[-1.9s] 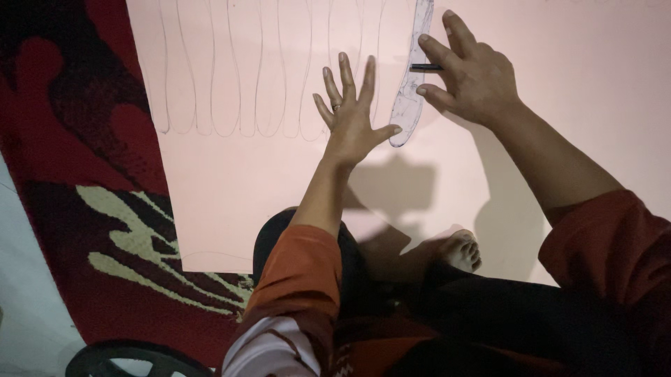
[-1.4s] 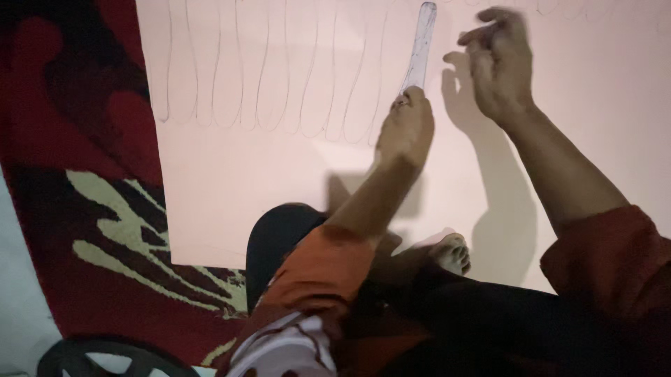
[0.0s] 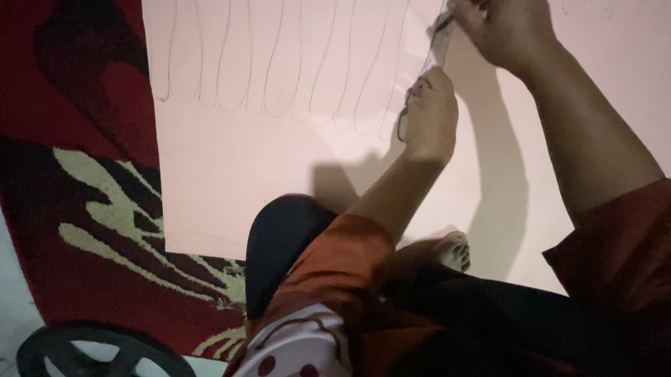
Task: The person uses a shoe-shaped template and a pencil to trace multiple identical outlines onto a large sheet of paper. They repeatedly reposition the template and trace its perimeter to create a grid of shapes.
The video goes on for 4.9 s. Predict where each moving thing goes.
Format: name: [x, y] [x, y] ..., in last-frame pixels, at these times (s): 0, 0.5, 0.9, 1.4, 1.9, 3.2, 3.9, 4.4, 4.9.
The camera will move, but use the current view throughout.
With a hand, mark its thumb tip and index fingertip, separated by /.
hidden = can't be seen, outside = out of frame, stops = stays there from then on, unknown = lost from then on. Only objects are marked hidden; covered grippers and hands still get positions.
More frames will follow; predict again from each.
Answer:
white shoe-shaped template: [432, 59] [442, 51] [438, 55] [433, 72] [434, 70] [484, 73] [449, 75] stops
black pencil: [445, 21] outside [444, 72] [437, 145] [428, 145] [528, 80] [474, 67] stops
left hand: [432, 103]/[425, 78] [418, 78]/[435, 14] [413, 73]/[433, 15] [415, 72]/[434, 11] [412, 80]/[433, 16] [430, 53]/[409, 36] [429, 122]/[419, 53] stops
right hand: [443, 12]/[455, 17] outside unknown

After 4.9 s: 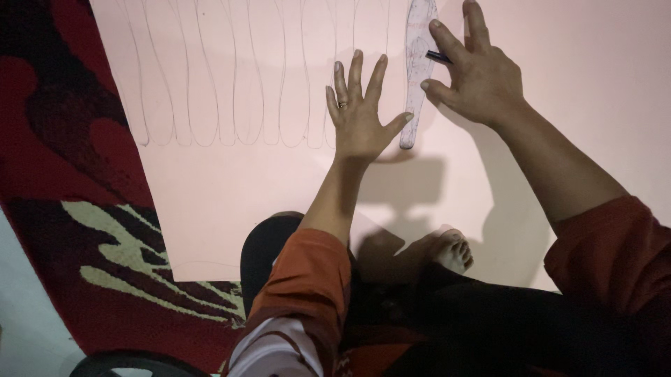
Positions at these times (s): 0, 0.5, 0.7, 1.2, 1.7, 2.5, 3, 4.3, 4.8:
white shoe-shaped template: [417, 69] [417, 69] [418, 70] [417, 70] [418, 68] [423, 62] [425, 62] [423, 62] [421, 45]
black pencil: [441, 58] [441, 60] [441, 59] [441, 60] [441, 61] [508, 24] [421, 110] [410, 107] [448, 61]
left hand: [409, 122]/[384, 58] [399, 141]/[385, 58] [398, 141]/[385, 58] unknown
right hand: [425, 89]/[437, 18] [428, 91]/[437, 24] [427, 89]/[435, 23] [423, 90]/[433, 20] [427, 90]/[436, 24] [501, 18]/[487, 25] [408, 127]/[408, 134] [398, 117]/[408, 123] unknown

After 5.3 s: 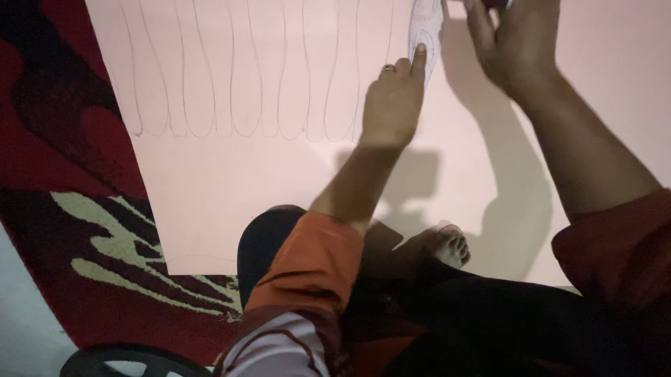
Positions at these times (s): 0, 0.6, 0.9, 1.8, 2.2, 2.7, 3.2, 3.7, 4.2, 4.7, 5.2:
white shoe-shaped template: [426, 52] [427, 65] [429, 65] [427, 66] [443, 51] [441, 81] [466, 81] [451, 66] [445, 69] stops
black pencil: [499, 3] [423, 165] [421, 165] [464, 151] [450, 103] [501, 108] [494, 86] [511, 71] [504, 75] stops
left hand: [404, 92]/[415, 47] [411, 119]/[421, 43] [413, 119]/[424, 43] [422, 114]/[418, 45] [407, 99]/[403, 43] [439, 91]/[441, 97] [408, 65]/[375, 47] [422, 128]/[393, 49] stops
right hand: [476, 3]/[473, 13] [426, 178]/[419, 172] [422, 175]/[421, 169] [449, 140]/[457, 140] [449, 107]/[444, 84] [457, 115]/[456, 96] [468, 103]/[486, 85] [451, 94]/[469, 29] [446, 99]/[463, 34] stops

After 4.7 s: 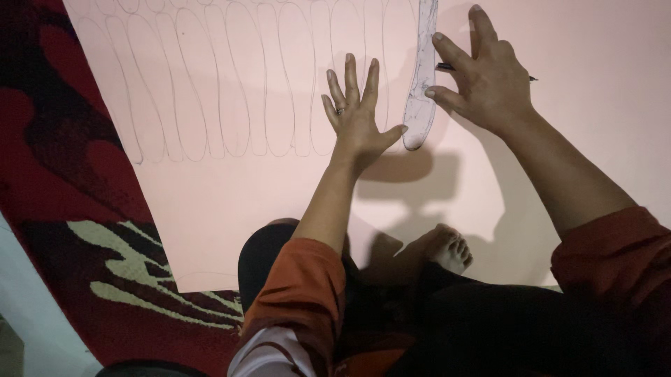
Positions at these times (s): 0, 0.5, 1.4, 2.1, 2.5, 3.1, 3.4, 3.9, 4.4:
white shoe-shaped template: [424, 71] [423, 72] [424, 69] [423, 70] [430, 47] [429, 63] [430, 68] stops
black pencil: [482, 72] [481, 72] [426, 119] [437, 27] [449, 30] [467, 36] [445, 144] [433, 156] [445, 152]
left hand: [405, 135]/[374, 59] [404, 135]/[373, 61] [432, 113]/[434, 90] [422, 98]/[423, 72] [417, 98]/[413, 43] [409, 95]/[411, 42] [406, 96]/[413, 40] [407, 89]/[414, 39] [408, 86]/[414, 38]
right hand: [429, 101]/[436, 37] [428, 103]/[440, 38] [412, 137]/[411, 135] [425, 38]/[437, 34] unknown

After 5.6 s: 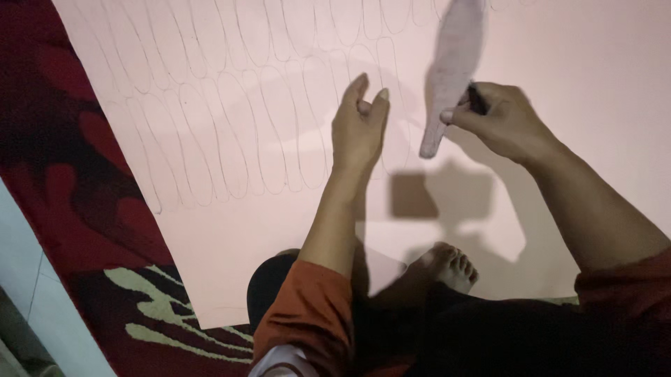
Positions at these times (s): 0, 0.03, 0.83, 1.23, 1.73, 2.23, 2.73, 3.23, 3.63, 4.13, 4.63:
white shoe-shaped template: [449, 75] [442, 79] [415, 98] [415, 97] [414, 97] [415, 98] [416, 99] [414, 98] [415, 96] [416, 91] [423, 89]
black pencil: [475, 97] [470, 98] [467, 107] [467, 107] [466, 106] [469, 107] [468, 108] [468, 107] [468, 107] [482, 68] [425, 137]
left hand: [390, 96]/[367, 79] [390, 99]/[366, 78] [412, 151]/[402, 88] [412, 155]/[402, 87] unknown
right hand: [450, 115]/[459, 111] [447, 116]/[458, 109] [428, 131]/[423, 82] [427, 130]/[424, 80] [428, 128]/[423, 79] [428, 128]/[425, 82] [428, 129]/[424, 83] [428, 129]/[423, 83] [427, 128]/[423, 83] [471, 69]/[467, 74] [411, 148]/[416, 157]

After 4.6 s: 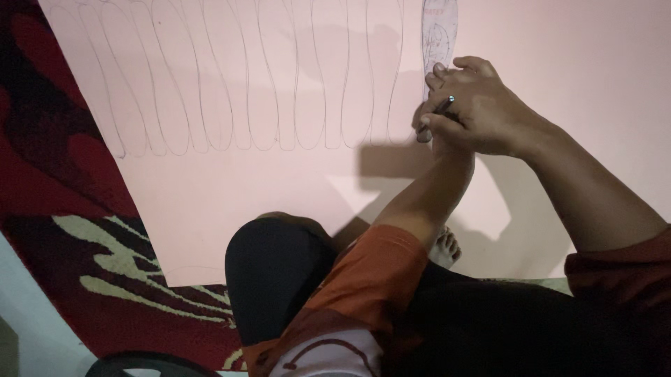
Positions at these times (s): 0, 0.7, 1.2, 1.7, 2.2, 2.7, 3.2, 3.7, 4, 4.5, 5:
white shoe-shaped template: [438, 57] [440, 54] [431, 61] [440, 37] [437, 58] [438, 60] [438, 60] [435, 60] [441, 51] [496, 51] [476, 66]
black pencil: [440, 110] [430, 115] [446, 3] [461, 45] [475, 84] [440, 165] [447, 160] [456, 112] [484, 79] [493, 65] [536, 79]
left hand: [456, 107]/[459, 71] [445, 120]/[458, 96] [442, 108]/[461, 67] [424, 85]/[428, 22] [410, 77]/[430, 22] [410, 79]/[429, 21] [409, 81]/[429, 22] [419, 99]/[428, 20] [421, 106]/[410, 9] [419, 75]/[418, 12] [432, 95]/[427, 29]
right hand: [423, 121]/[425, 131] [414, 126]/[418, 131] [432, 14]/[446, 29] outside [460, 75]/[471, 93] [432, 165]/[438, 163] [437, 158]/[441, 156] [453, 118]/[449, 106] [452, 93]/[435, 83] [467, 81]/[498, 73] [476, 98]/[494, 41]

